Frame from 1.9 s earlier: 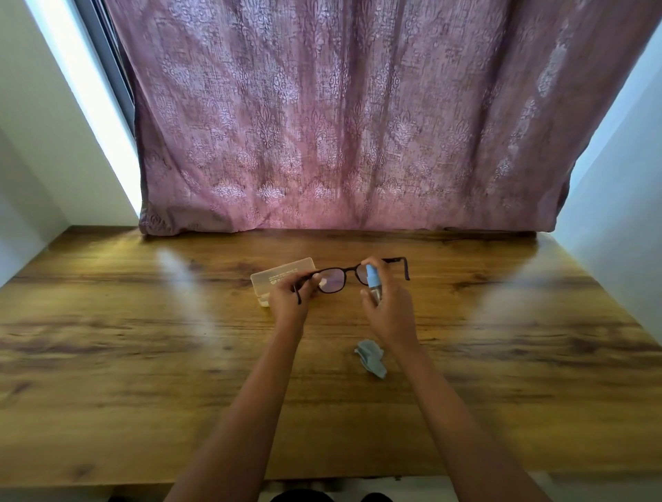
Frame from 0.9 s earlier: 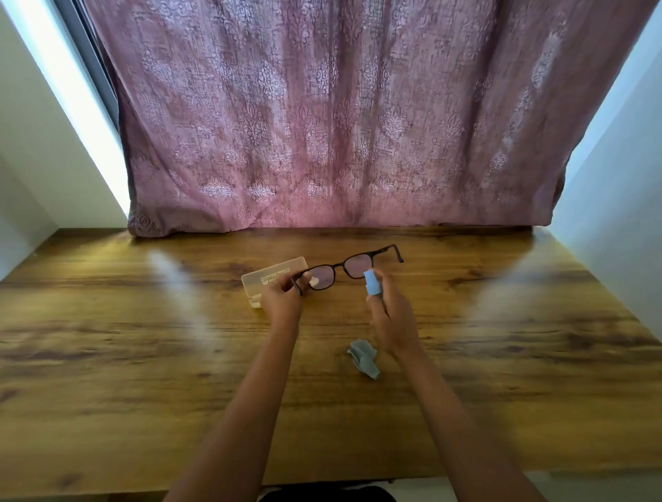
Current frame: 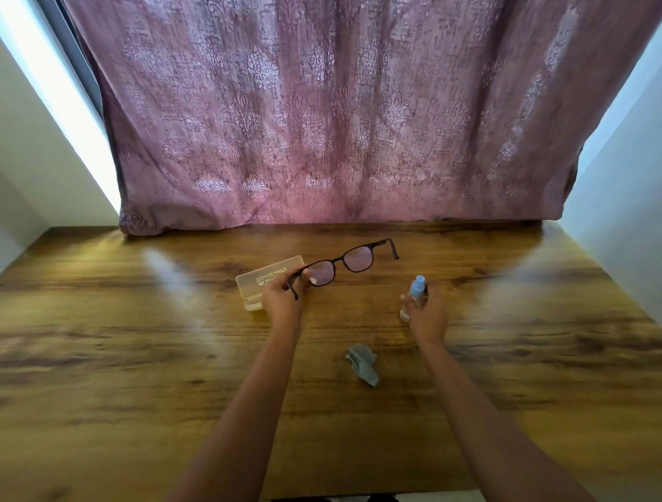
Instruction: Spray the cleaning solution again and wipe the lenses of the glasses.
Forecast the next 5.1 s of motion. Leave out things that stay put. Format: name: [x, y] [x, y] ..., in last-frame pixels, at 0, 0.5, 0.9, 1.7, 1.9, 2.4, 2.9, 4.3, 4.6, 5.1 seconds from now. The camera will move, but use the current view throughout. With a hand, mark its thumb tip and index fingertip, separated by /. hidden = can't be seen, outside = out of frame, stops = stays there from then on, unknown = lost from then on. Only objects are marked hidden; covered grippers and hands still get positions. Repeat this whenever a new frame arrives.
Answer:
black-framed eyeglasses: [338, 261] [342, 266] [343, 275] [354, 278] [353, 281] [357, 277] [348, 276] [339, 278] [350, 275] [352, 275]
gray-green cleaning cloth: [363, 364] [363, 364] [363, 364] [334, 294] [324, 295] [331, 292] [334, 284] [321, 293] [335, 285] [338, 290]
left hand: [309, 267]/[303, 266] [313, 273]/[308, 266] [312, 283]/[306, 277] [317, 288]/[315, 284] [316, 289]/[316, 286] [316, 288]/[315, 283] [311, 288]/[311, 283] [304, 289]/[304, 286] [312, 289]/[311, 286] [314, 288]/[314, 284]
right hand: [404, 294]/[419, 283] [408, 298]/[429, 291] [362, 341]/[363, 336] [335, 294]/[332, 280] [322, 302]/[323, 288] [333, 295]/[334, 283] [333, 301]/[332, 279] [319, 316]/[315, 297] [335, 294]/[337, 286] [338, 290]/[338, 289]

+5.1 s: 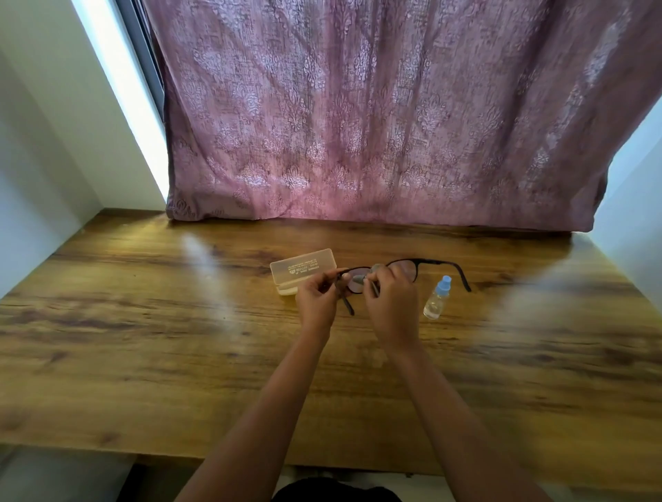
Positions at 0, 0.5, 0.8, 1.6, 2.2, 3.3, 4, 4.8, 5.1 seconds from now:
black-framed eyeglasses: [384, 266] [376, 266] [377, 262] [373, 265] [371, 264] [369, 265] [375, 263] [367, 273] [368, 270]
gray-green cleaning cloth: [370, 277] [361, 282] [357, 267] [363, 283] [362, 279] [358, 286] [360, 271] [389, 288] [395, 278]
right hand: [371, 278]/[371, 278] [360, 292]/[358, 288] [351, 282]/[349, 271] [359, 302]/[358, 277] [359, 297]/[358, 272] [354, 307]/[355, 280] [352, 289]/[348, 268] [385, 287]/[384, 280] [396, 272]/[400, 277]

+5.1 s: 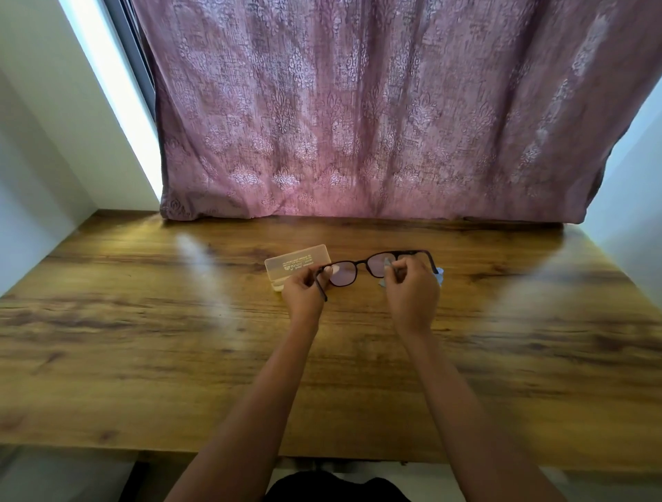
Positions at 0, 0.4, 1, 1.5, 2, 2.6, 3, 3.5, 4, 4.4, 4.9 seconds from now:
gray-green cleaning cloth: [388, 271] [386, 285] [379, 273] [370, 264] [368, 263] [377, 271] [381, 260] [383, 260] [385, 265] [387, 279] [383, 279]
left hand: [332, 268]/[329, 265] [329, 267]/[325, 265] [332, 269]/[328, 267] [327, 268]/[325, 266] [326, 265]/[325, 264] [324, 265]/[324, 262] [327, 263]/[325, 261] [325, 262]/[322, 261] [324, 264]/[322, 262] [320, 265]/[318, 263] [318, 265]/[317, 263]
right hand: [388, 265]/[393, 270] [387, 289]/[387, 272] [379, 274]/[379, 272] [374, 278]/[373, 263] [369, 278]/[369, 263] [368, 278]/[366, 277] [380, 275]/[379, 257] [381, 277]/[382, 253] [385, 282]/[385, 257] [384, 289]/[383, 269] [379, 298]/[377, 271]

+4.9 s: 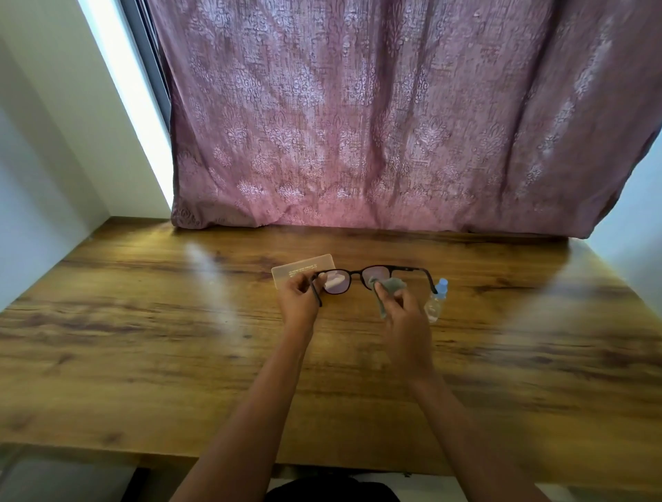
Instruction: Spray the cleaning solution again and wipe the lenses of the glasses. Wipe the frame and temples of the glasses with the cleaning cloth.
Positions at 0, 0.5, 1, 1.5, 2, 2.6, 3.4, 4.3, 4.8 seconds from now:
black-framed eyeglasses: [356, 273] [354, 273] [351, 270] [352, 266] [350, 267] [347, 273] [337, 247] [312, 264] [310, 264]
gray-green cleaning cloth: [388, 289] [384, 291] [379, 285] [380, 281] [376, 282] [370, 292] [362, 245] [324, 276] [328, 274]
left hand: [324, 273]/[323, 271] [322, 273]/[319, 270] [321, 270]/[320, 269] [322, 267]/[322, 266] [320, 268]/[320, 269] [317, 273]/[318, 270] [327, 256]/[326, 252] [308, 270]/[310, 262] [304, 270]/[305, 262]
right hand: [383, 307]/[381, 281] [379, 312]/[376, 282] [373, 305]/[373, 276] [369, 301]/[371, 273] [368, 302]/[367, 272] [377, 290]/[370, 280] [372, 241]/[373, 223] [331, 264]/[323, 255] [334, 266]/[334, 252]

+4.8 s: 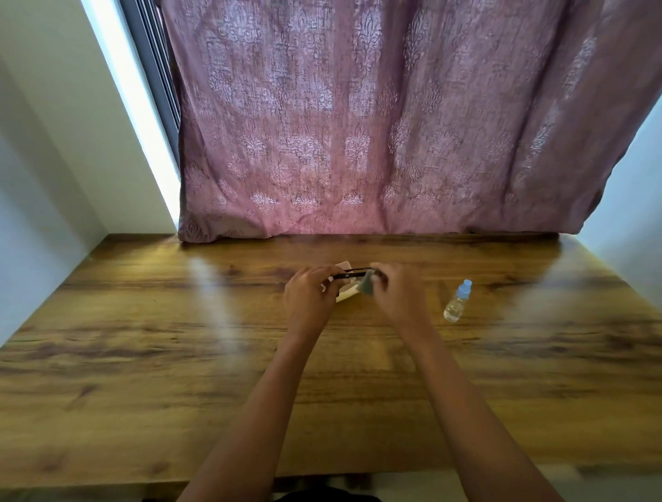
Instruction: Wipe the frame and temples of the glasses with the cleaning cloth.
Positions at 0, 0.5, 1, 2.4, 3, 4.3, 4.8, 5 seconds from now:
black-framed eyeglasses: [350, 273] [352, 277] [353, 277] [343, 274] [345, 272] [329, 313] [354, 303] [352, 292]
gray-green cleaning cloth: [367, 283] [396, 288] [399, 288] [350, 283] [352, 282] [418, 304] [402, 284] [409, 279]
left hand: [345, 279]/[344, 272] [336, 282]/[336, 276] [336, 280]/[338, 272] [336, 278]/[338, 270] [338, 276]/[340, 265] [302, 269]/[306, 272] [319, 255]/[328, 256] [359, 265]/[362, 263]
right hand: [374, 274]/[371, 261] [408, 281]/[394, 272] [412, 277]/[397, 271] [365, 277]/[355, 268] [367, 276]/[358, 263] [421, 265]/[391, 269] [412, 246]/[398, 266] [426, 242]/[410, 256]

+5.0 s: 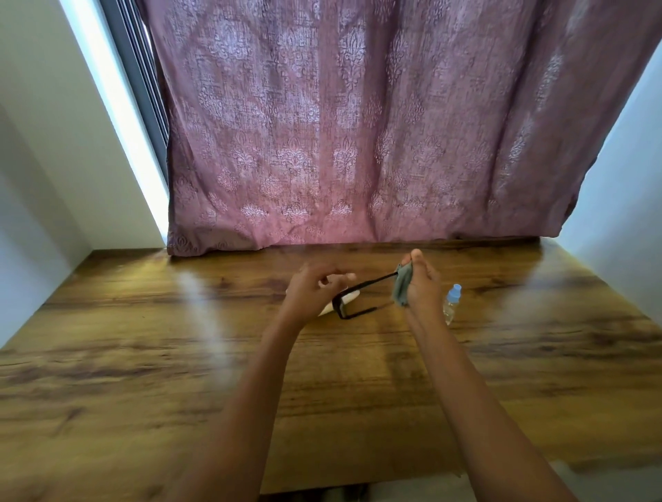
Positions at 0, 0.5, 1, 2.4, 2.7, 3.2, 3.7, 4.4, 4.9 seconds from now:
black-framed eyeglasses: [346, 300] [352, 292] [352, 293] [354, 288] [347, 288] stops
gray-green cleaning cloth: [401, 285] [407, 293] [412, 296] [398, 283] [360, 288] [361, 290] [368, 288] [359, 292] [359, 289]
left hand: [353, 273]/[355, 271] [359, 287]/[356, 280] [351, 288]/[348, 284] [340, 285]/[343, 278] [345, 287]/[349, 283] stops
right hand: [416, 248]/[402, 263] [425, 260]/[412, 270] [417, 269]/[427, 277] [411, 285]/[396, 273] [366, 290]/[356, 270] [361, 288]/[352, 269] [368, 290]/[365, 271] [366, 290]/[355, 274] [359, 289]/[354, 272]

